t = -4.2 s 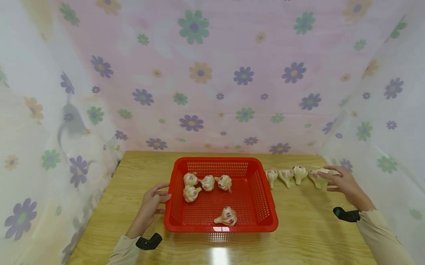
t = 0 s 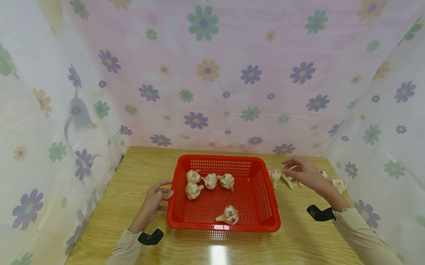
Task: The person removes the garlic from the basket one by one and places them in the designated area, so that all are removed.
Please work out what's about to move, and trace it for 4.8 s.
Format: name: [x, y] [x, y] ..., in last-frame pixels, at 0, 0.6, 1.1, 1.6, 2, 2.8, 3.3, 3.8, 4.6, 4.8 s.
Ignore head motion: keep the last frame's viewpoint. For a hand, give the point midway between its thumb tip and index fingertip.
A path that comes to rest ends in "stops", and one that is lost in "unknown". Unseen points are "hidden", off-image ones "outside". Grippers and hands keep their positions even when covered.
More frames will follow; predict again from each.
white garlic bulb with purple marks: [229, 216] [229, 216] [229, 216] [229, 216] [230, 216] [231, 207] [235, 199] [242, 194] [250, 190] [251, 190]
right hand: [289, 168] [260, 183] [241, 198] [234, 207] [234, 214] [237, 207] [241, 199] [248, 193] [257, 189] [257, 188]

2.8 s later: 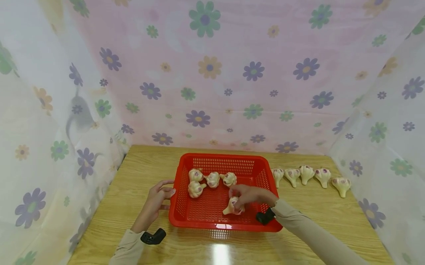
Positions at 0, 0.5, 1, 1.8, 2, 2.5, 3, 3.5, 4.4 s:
white garlic bulb with purple marks: [234, 206] [238, 198] [245, 192] [253, 189] [253, 188] [256, 185] [261, 183] [267, 181] [276, 180]
right hand: [239, 206] [244, 198] [250, 192] [259, 188] [260, 187] [262, 184] [267, 182] [273, 179] [283, 176]

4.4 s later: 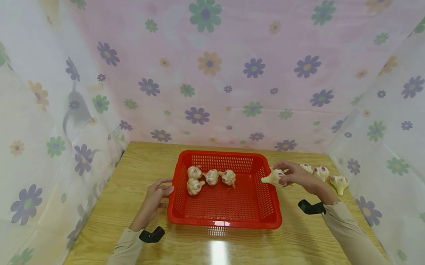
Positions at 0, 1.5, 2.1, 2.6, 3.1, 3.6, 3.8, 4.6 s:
white garlic bulb with purple marks: [275, 178] [294, 185] [287, 193] [286, 196] [284, 198] [281, 196] [282, 197] [285, 196]
right hand: [282, 175] [303, 182] [295, 190] [292, 193] [284, 197] [284, 195] stops

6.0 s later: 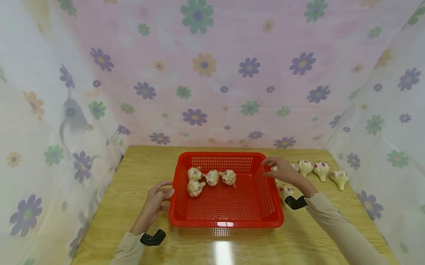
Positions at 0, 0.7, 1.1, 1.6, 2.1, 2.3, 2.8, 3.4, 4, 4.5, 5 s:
white garlic bulb with purple marks: [228, 177] [228, 177] [228, 177] [227, 178] [225, 177] [224, 178] [223, 180] [226, 179] [236, 175] [253, 170] [272, 171]
right hand: [269, 170] [249, 172] [241, 174] [229, 175] [227, 174] [226, 176] [226, 179] [230, 180] [239, 175] [256, 169] [276, 171]

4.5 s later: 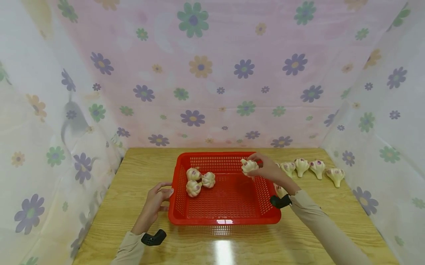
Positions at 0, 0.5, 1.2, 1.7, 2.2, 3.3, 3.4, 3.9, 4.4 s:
white garlic bulb with purple marks: [250, 168] [269, 169] [286, 178] [299, 184] [304, 189] [298, 197] stops
right hand: [253, 167] [272, 168] [291, 176] [303, 181] [308, 187] [304, 196] [303, 195] [303, 194] [299, 186]

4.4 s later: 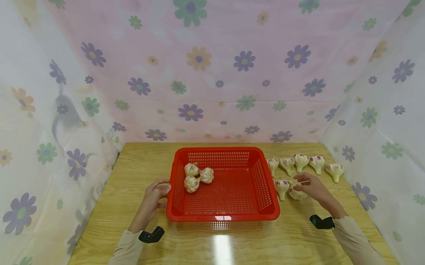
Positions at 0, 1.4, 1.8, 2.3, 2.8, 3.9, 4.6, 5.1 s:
white garlic bulb with purple marks: [207, 175] [207, 175] [207, 175] [207, 175] [207, 175] [206, 186] [206, 187] [214, 188]
right hand: [299, 183] [259, 169] [244, 167] [230, 169] [217, 171] [212, 184] [210, 188] [219, 188]

